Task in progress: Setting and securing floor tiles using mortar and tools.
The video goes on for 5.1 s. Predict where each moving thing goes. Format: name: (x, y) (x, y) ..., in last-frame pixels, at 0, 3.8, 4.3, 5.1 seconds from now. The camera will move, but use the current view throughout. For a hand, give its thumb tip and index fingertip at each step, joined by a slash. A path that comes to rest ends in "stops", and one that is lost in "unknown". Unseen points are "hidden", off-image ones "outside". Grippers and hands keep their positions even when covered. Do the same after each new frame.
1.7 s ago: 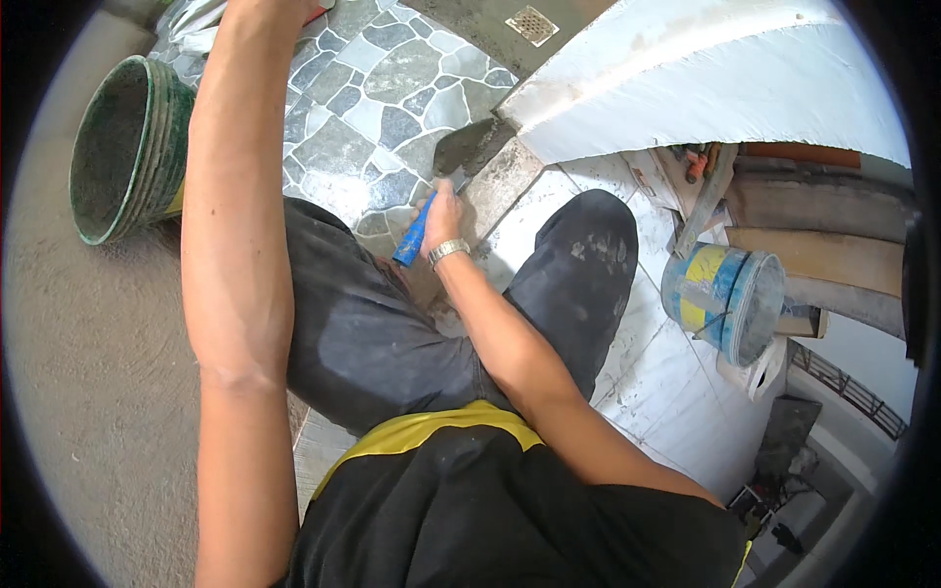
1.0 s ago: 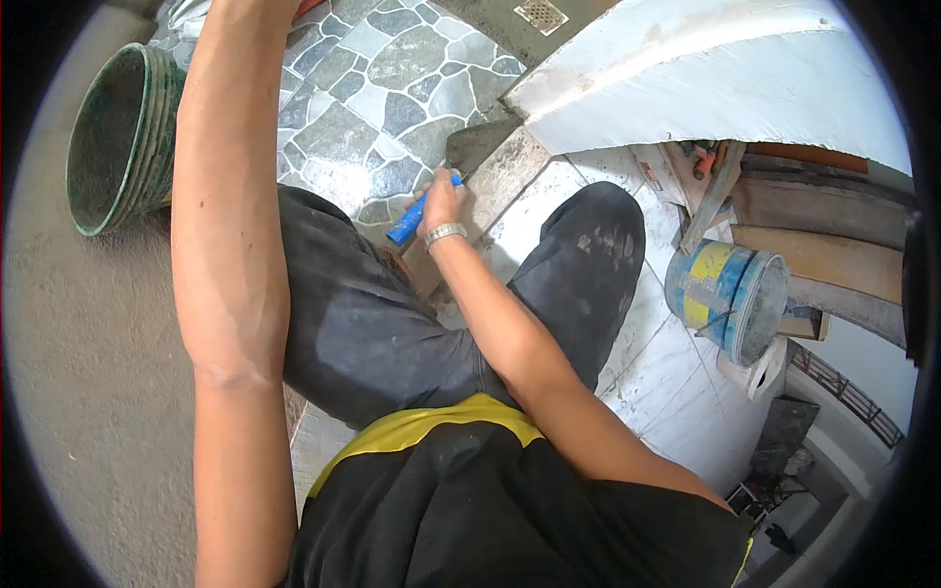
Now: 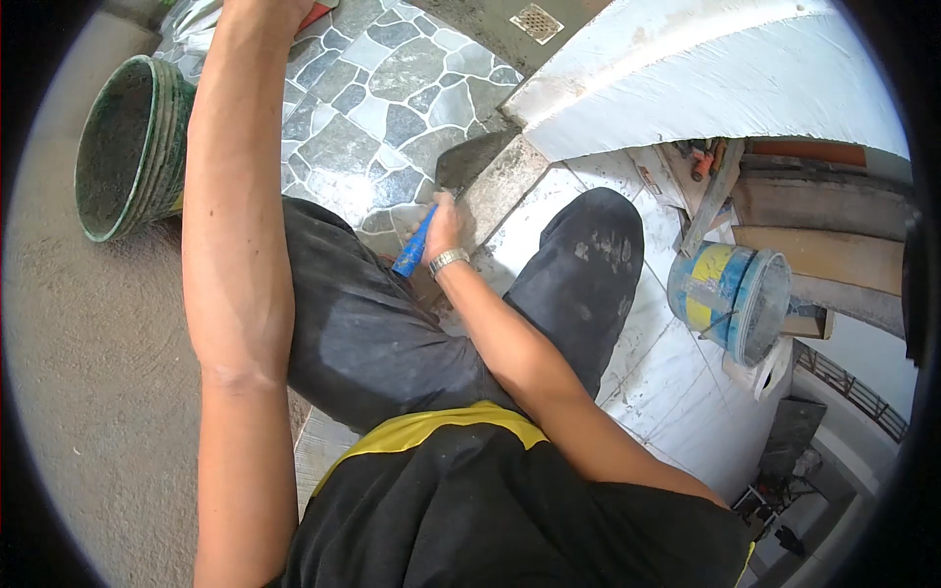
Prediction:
right hand: (435, 189)/(426, 203) (440, 202)/(426, 225) (441, 189)/(429, 209) (447, 176)/(435, 193)

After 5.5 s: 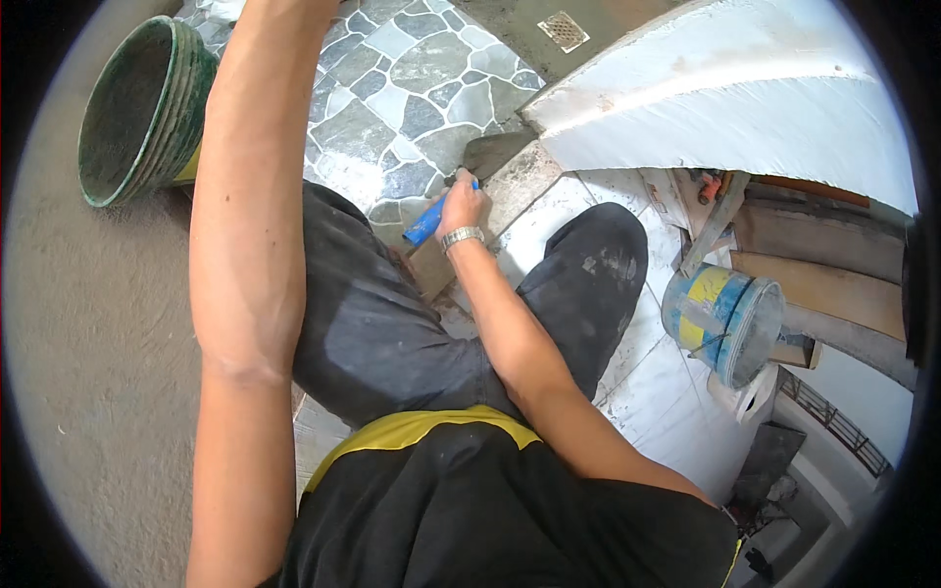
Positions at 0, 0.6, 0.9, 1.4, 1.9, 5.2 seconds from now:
right hand: (464, 168)/(454, 179) (468, 161)/(452, 174) (464, 160)/(453, 172) (458, 159)/(452, 169) (464, 154)/(450, 166) (448, 176)/(440, 194)

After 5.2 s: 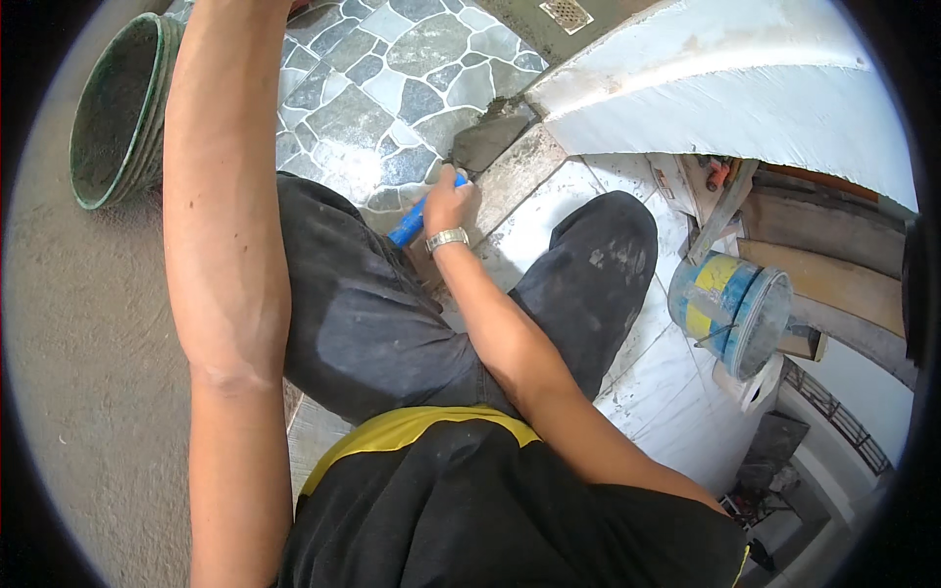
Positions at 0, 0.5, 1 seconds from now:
right hand: (449, 161)/(441, 180) (458, 148)/(447, 164) (462, 143)/(451, 159)

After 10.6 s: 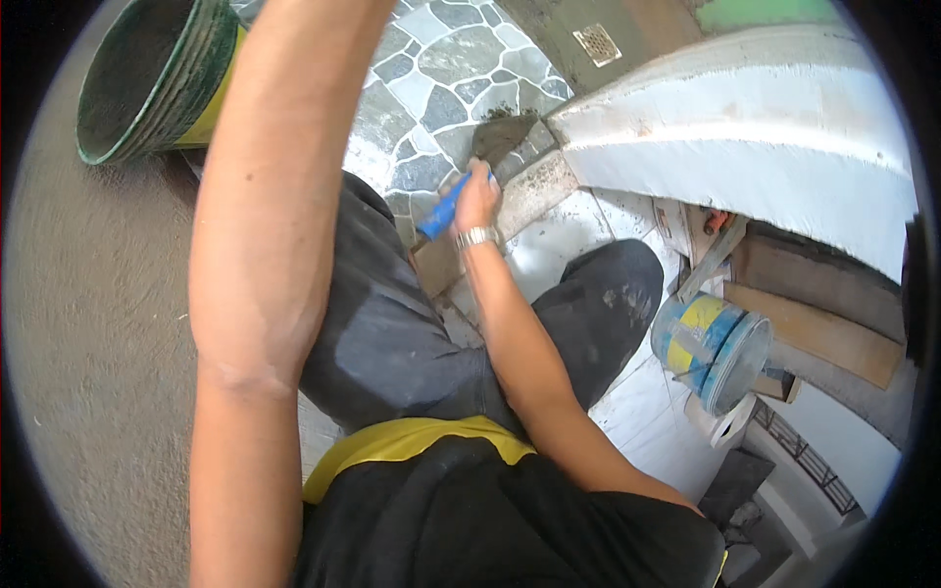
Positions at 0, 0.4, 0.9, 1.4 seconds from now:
blue-handled trowel: (479, 168) (514, 163) (529, 156) (493, 157)
right hand: (474, 159)/(466, 169) (506, 186)/(518, 179) (530, 185)/(538, 169) (481, 168)/(484, 169)

